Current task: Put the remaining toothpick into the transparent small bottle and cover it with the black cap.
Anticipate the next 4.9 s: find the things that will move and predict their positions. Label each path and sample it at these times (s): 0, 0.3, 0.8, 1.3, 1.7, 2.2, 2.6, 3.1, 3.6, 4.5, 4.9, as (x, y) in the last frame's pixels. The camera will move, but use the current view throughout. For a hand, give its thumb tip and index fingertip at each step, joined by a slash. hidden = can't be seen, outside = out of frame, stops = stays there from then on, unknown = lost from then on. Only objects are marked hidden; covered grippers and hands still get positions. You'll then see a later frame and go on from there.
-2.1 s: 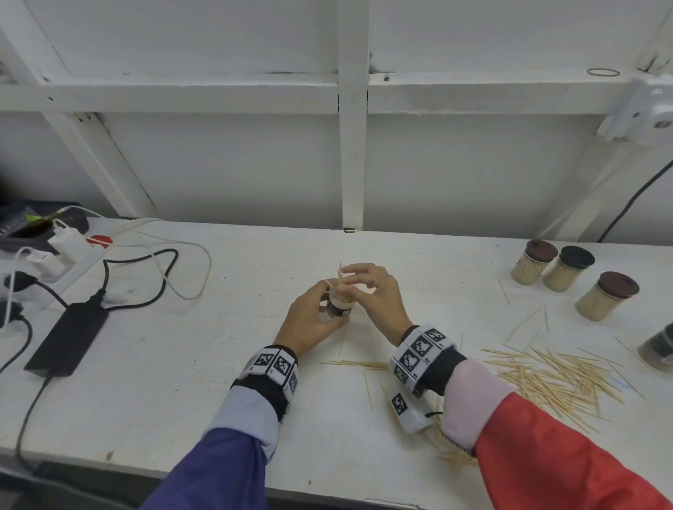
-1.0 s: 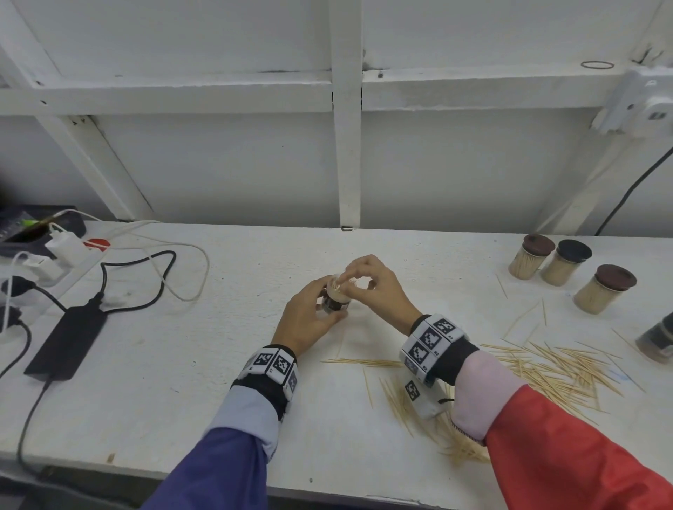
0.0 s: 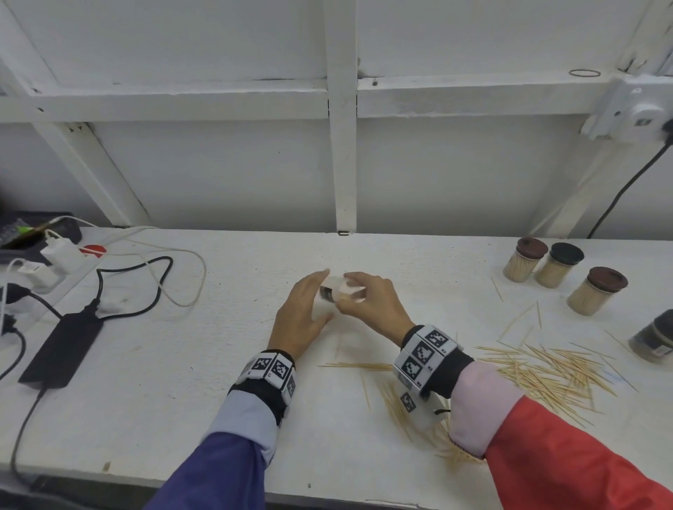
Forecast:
small transparent bottle: (339, 291) (337, 300) (334, 306) (327, 299) (328, 301) (330, 303) (330, 304) (333, 304) (333, 302) (333, 304) (335, 307)
few wooden toothpicks: (359, 366) (359, 366) (359, 366) (359, 366) (346, 369) (346, 368) (354, 372) (348, 285) (350, 296) hidden hidden
left hand: (332, 314)/(327, 273) (330, 319)/(329, 276) (337, 319)/(335, 281) (331, 312)/(324, 284) (332, 314)/(326, 286) (335, 315)/(328, 287) (335, 317)/(329, 289) (343, 318)/(331, 290) (344, 316)/(332, 289) (342, 318)/(330, 290) (344, 322)/(334, 295)
right hand: (336, 304)/(342, 275) (347, 317)/(338, 282) (346, 323)/(338, 288) (344, 378)/(334, 352) (360, 352)/(359, 358) (364, 354)/(365, 361) (368, 352)/(362, 356) (348, 267)/(350, 265) (362, 290)/(359, 287) (386, 365)/(388, 360) (374, 295)/(371, 298)

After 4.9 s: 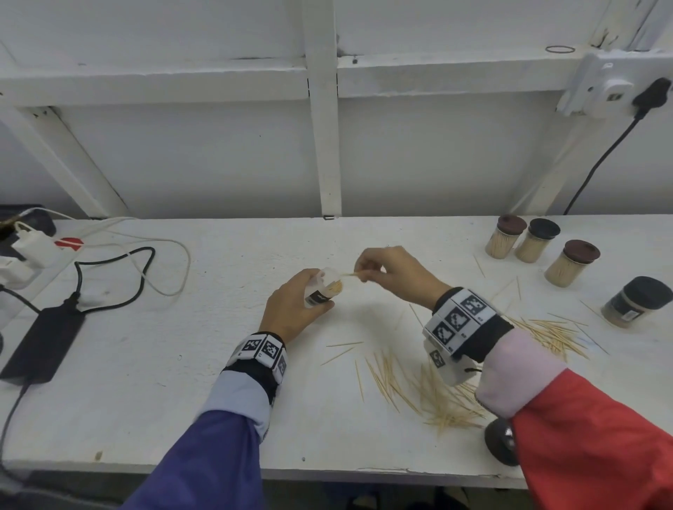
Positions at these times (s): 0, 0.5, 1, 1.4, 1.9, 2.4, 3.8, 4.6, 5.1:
few wooden toothpicks: (341, 349) (341, 349) (336, 358) (334, 359) (339, 267) hidden hidden hidden hidden
small bunch of toothpicks: hidden hidden hidden hidden (383, 377) (383, 377) (371, 369) (378, 313) (335, 273)
left hand: (332, 303)/(322, 277) (329, 295)/(314, 272) (330, 298)/(315, 273) (330, 299)/(316, 274) (331, 299)/(318, 275) (336, 305)/(325, 278) (337, 308)/(324, 282) (340, 309)/(330, 284) (345, 307)/(335, 280)
right hand: (361, 274)/(358, 277) (352, 280)/(347, 275) (350, 347)/(349, 346) (353, 345)/(352, 350) (359, 262)/(352, 265) (372, 354)/(407, 341) (394, 347)/(389, 360) (371, 310)/(371, 312) (334, 280)/(334, 275)

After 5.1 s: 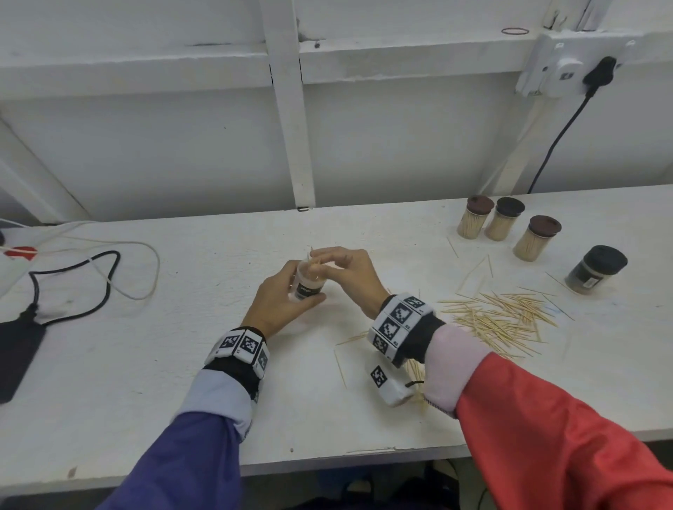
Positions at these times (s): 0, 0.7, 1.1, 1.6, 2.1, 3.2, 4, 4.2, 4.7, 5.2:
small transparent bottle: (308, 281) (308, 282) (356, 286) (377, 291) (385, 292) (416, 284) (416, 279) (416, 279) (420, 275) (415, 267)
bunch of toothpicks: hidden hidden hidden (460, 319) (460, 319) (462, 310) (447, 273) (454, 261) (436, 235) (430, 243)
left hand: (324, 296)/(313, 270) (324, 294)/(311, 271) (371, 300)/(356, 273) (392, 302)/(375, 278) (404, 304)/(384, 280) (425, 296)/(420, 270) (427, 293)/(418, 268) (428, 293)/(419, 269) (434, 289)/(420, 264) (431, 276)/(414, 254)
right hand: (311, 269)/(311, 265) (432, 295)/(430, 281) (469, 340)/(453, 303) (492, 322)/(451, 295) (482, 326)/(456, 299) (477, 311)/(483, 314) (455, 283)/(448, 284) (450, 262)/(440, 261) (435, 235)/(427, 229) (425, 248)/(419, 236)

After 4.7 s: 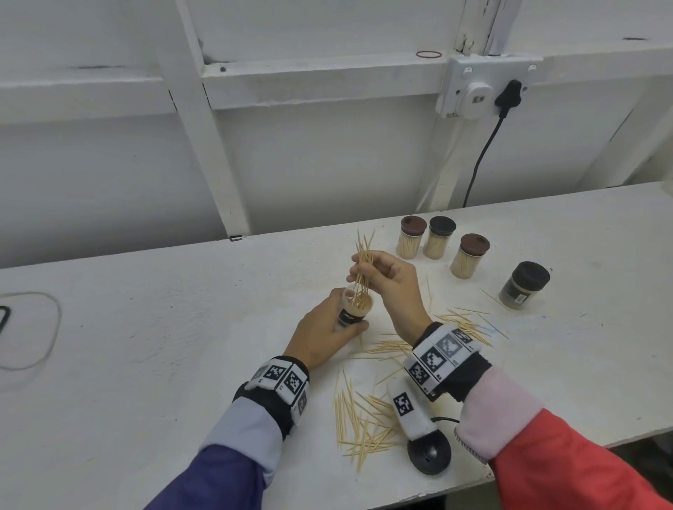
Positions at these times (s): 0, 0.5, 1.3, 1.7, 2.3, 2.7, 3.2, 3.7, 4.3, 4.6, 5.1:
small transparent bottle: (353, 308) (347, 300) (352, 305) (352, 302) (346, 299) (346, 297) (349, 296) (350, 299) (346, 293) (353, 301) (352, 303)
bunch of toothpicks: (362, 268) (357, 277) (361, 289) (361, 288) (358, 287) hidden hidden hidden hidden hidden hidden
left hand: (368, 322)/(354, 295) (363, 309)/(346, 285) (366, 317)/(350, 292) (367, 313)/(351, 292) (364, 307)/(346, 285) (363, 306)/(343, 286) (362, 310)/(348, 282) (360, 312)/(349, 282) (345, 312)/(330, 264) (346, 315)/(337, 271) (351, 313)/(348, 282)
right hand: (362, 267)/(354, 261) (354, 281)/(348, 268) (360, 263)/(349, 255) (358, 263)/(352, 272) (364, 263)/(347, 281) (348, 275)/(342, 255) (357, 261)/(344, 252) (351, 286)/(345, 275) (357, 308)/(351, 275) (365, 319)/(356, 284) (358, 313)/(355, 288)

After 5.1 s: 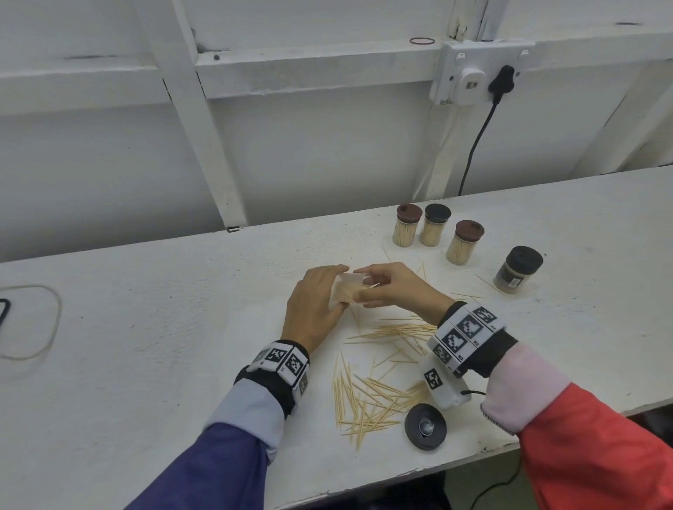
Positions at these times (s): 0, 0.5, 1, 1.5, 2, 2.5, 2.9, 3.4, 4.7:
bunch of toothpicks: hidden (438, 319) (438, 319) (430, 322) (414, 320) (394, 300) (388, 273) (366, 245) (361, 275)
left hand: (348, 299)/(345, 269) (350, 300)/(347, 274) (350, 303)/(346, 275) (351, 306)/(346, 277) (351, 308)/(346, 279) (352, 302)/(339, 273) (352, 300)/(335, 272) (362, 306)/(350, 278) (364, 304)/(350, 278)
right hand: (355, 298)/(352, 274) (405, 277)/(418, 266) (455, 293)/(443, 282) (443, 337)/(438, 310) (437, 314)/(441, 321) (398, 308)/(399, 314) (383, 272)/(378, 274) (367, 237)/(360, 235) (355, 248)/(347, 252)

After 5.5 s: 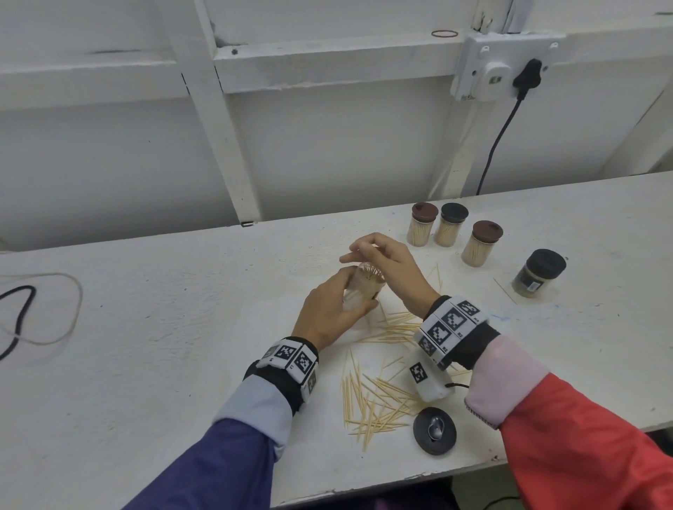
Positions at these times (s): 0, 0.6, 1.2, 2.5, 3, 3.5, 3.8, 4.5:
bunch of toothpicks: (395, 328) (395, 328) (395, 328) (395, 328) (388, 330) (393, 317) (394, 277) (363, 273)
left hand: (377, 300)/(361, 274) (361, 289)/(348, 259) (355, 300)/(351, 259) (359, 303)/(354, 271) (359, 306)/(353, 272) (355, 297)/(347, 265) (359, 297)/(347, 264) (373, 293)/(358, 265)
right hand: (362, 245)/(354, 253) (363, 260)/(359, 246) (366, 297)/(363, 263) (397, 349)/(410, 328) (402, 324)/(402, 328) (400, 312)/(406, 318) (394, 271)/(391, 271) (364, 261)/(358, 253)

